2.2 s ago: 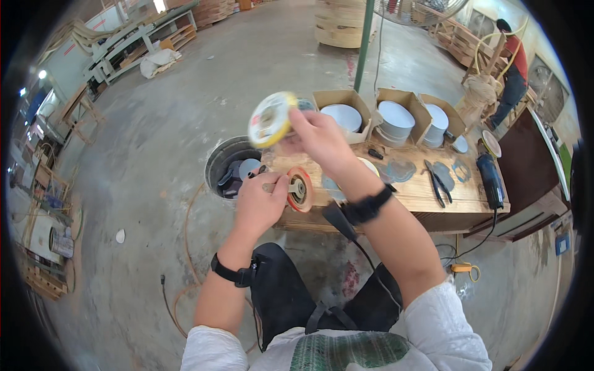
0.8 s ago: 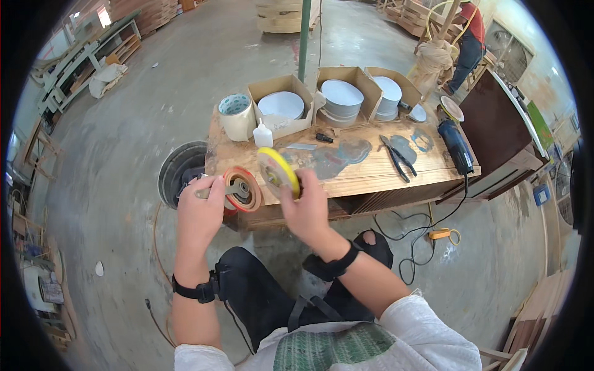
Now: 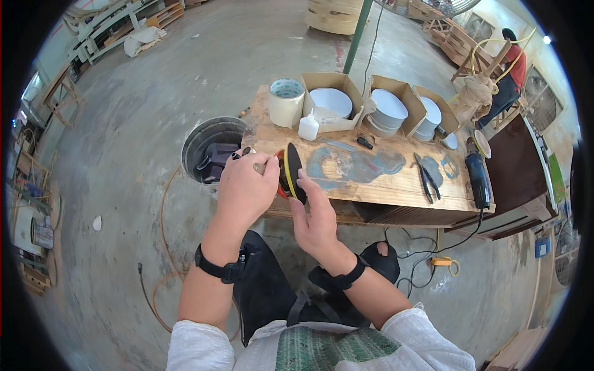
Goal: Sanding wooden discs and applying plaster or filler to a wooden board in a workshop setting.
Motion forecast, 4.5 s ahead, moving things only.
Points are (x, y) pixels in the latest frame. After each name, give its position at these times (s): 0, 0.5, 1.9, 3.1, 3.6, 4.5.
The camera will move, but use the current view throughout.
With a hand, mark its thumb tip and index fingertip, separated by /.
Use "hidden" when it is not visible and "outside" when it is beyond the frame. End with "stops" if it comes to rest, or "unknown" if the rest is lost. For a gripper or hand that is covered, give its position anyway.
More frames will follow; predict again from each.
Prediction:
red pneumatic orbital sander: (278, 173) (275, 176) (287, 180) (263, 178) (254, 185) (251, 172)
yellow backing pad with black face: (294, 173) (291, 168) (298, 172) (285, 179) (284, 183) (288, 178)
flat metal wrench: (261, 168) (260, 166) hidden (241, 167) (231, 166) (229, 165)
left hand: (273, 159)/(271, 164) (274, 156)/(273, 165) (279, 152)/(276, 164) (262, 158)/(263, 165) (259, 160)/(260, 166) (253, 162)/(253, 167)
right hand: (293, 201)/(301, 180) (292, 202)/(295, 171) (310, 161)/(297, 138) (309, 161)/(297, 149) (272, 209)/(272, 152) (263, 196)/(278, 149)

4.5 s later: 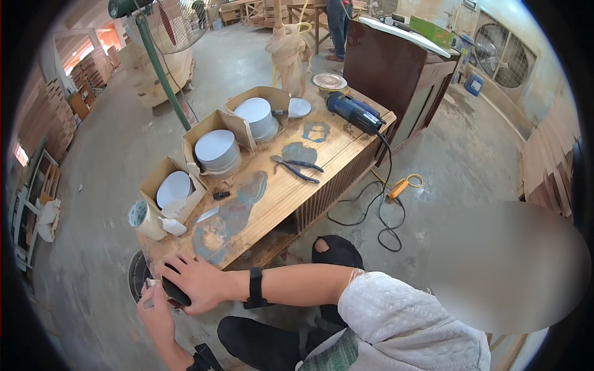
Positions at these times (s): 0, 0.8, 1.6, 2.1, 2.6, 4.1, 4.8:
red pneumatic orbital sander: (165, 293) (159, 273) (166, 265) (164, 275) (157, 282) (215, 246) (252, 198)
yellow backing pad with black face: (175, 288) (170, 273) (176, 251) (174, 259) (162, 267) (203, 227) (253, 208)
flat metal wrench: (149, 301) (124, 266) (193, 282) hidden hidden hidden hidden
slatted sliding cabinet door: (334, 190) (334, 190) (334, 190) (333, 196) (314, 208) hidden (208, 293)
left hand: (159, 288)/(164, 288) (98, 255)/(111, 263) (197, 268)/(197, 270) (168, 283)/(155, 278) (169, 279)/(149, 274) (198, 248)/(224, 240) (239, 269)/(253, 269)
right hand: (184, 304)/(161, 268) (172, 297)/(168, 250) (275, 183)/(277, 173) (364, 167)/(369, 158) (347, 167)/(349, 161) (252, 249)/(222, 237) (257, 120)/(258, 114)

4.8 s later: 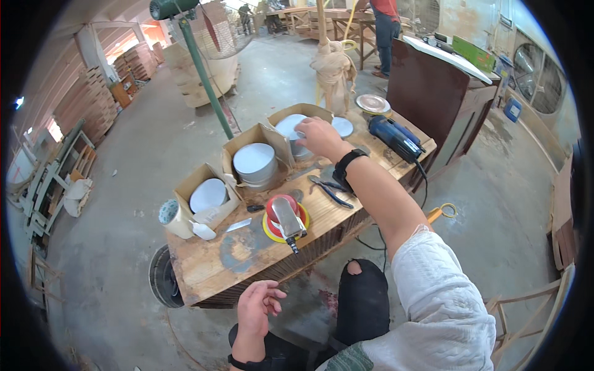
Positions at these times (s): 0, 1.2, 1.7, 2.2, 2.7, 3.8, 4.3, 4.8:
red pneumatic orbital sander: (285, 217) (285, 217) (285, 217) (281, 213) (282, 248) (281, 278) (321, 174) (306, 180)
yellow backing pad with black face: (286, 225) (286, 225) (286, 225) (272, 226) (274, 262) (271, 284) (320, 189) (308, 197)
light blue sanding disc: (291, 126) (292, 128) (277, 133) (263, 302) (245, 303) hidden hidden hidden
orange air hose: (180, 357) (180, 357) (180, 357) (180, 357) (180, 357) (180, 357) outside outside
left hand: (261, 283)/(275, 284) (266, 295)/(278, 296) (240, 291)/(258, 281) (233, 287)/(258, 258) (227, 288)/(243, 263) (231, 291)/(238, 264) outside outside
right hand: (298, 138)/(300, 132) (301, 138)/(302, 138) (302, 124)/(302, 125) (274, 244)/(264, 225) (283, 264)/(275, 227) (286, 294)/(267, 268) (319, 176)/(309, 157) (300, 191)/(298, 164)

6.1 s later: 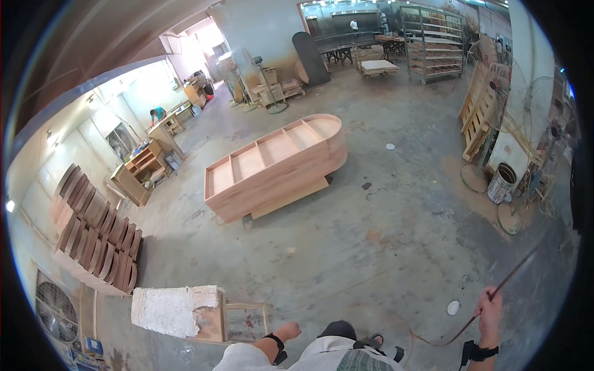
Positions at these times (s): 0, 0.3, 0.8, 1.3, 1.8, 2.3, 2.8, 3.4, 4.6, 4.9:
orange air hose: (483, 306) (495, 247) (436, 172) (433, 142) (381, 93) (366, 90) (369, 115) (372, 200) (214, 364) outside
left hand: (299, 333)/(296, 332) (332, 309)/(330, 310) (362, 207)/(360, 211) (359, 204)/(356, 209) (373, 116)/(361, 115) (348, 112)/(346, 114) (390, 206)/(390, 215) (485, 259)/(483, 255) outside outside
right hand: (490, 288)/(488, 291) (515, 236)/(513, 237) (451, 203)/(454, 205) (435, 167)/(434, 173) (396, 120)/(399, 126) (383, 118)/(387, 122) (375, 127)/(374, 127) (312, 160)/(313, 158) (249, 307)/(246, 305) outside

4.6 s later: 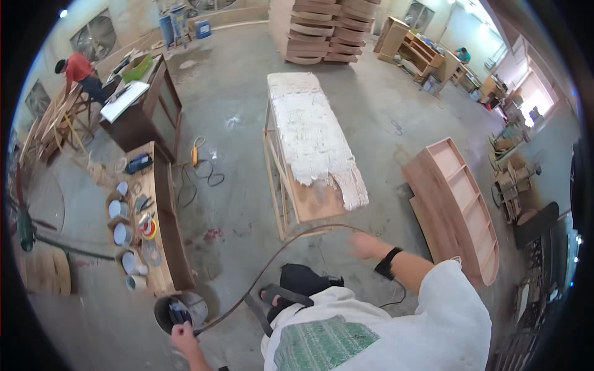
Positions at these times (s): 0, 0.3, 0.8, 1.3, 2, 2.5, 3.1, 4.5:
orange air hose: (278, 252) (218, 242) (239, 226) (208, 218) (242, 155) (293, 142) (283, 107) (334, 110)
left hand: (188, 331)/(190, 339) (218, 229)/(218, 238) (149, 256)/(144, 253) (148, 254)/(148, 256) (240, 145)/(241, 147) (301, 134)/(312, 149) (291, 109)/(288, 114) (292, 102)/(299, 96)
right hand: (349, 255)/(348, 248) (223, 254)/(223, 242) (239, 222)/(246, 229) (205, 217)/(210, 220) (246, 156)/(247, 162) (287, 148)/(294, 158) (285, 106)/(287, 115) (331, 109)/(333, 112)

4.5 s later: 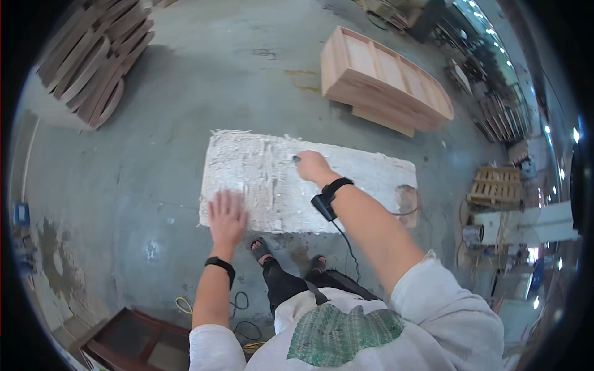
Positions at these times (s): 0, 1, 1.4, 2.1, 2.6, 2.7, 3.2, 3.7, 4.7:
orange air hose: (299, 160) (271, 225) (346, 221) (257, 320) (206, 318) (178, 311) (134, 296) (78, 240) hidden
left hand: (246, 213)/(237, 194) (228, 209)/(223, 194) (308, 226)/(304, 224) (226, 355)/(224, 356) (260, 340)/(247, 341) (215, 336)/(212, 337) (136, 296)/(148, 300) (70, 234)/(74, 236) (64, 237)/(67, 242)
right hand: (299, 165)/(300, 163) (283, 218)/(278, 209) (340, 221)/(340, 223) (307, 292)/(313, 300) (330, 281)/(332, 286) (311, 284)/(316, 286) (190, 296)/(196, 292) (89, 238)/(93, 239) (80, 223)/(93, 228)

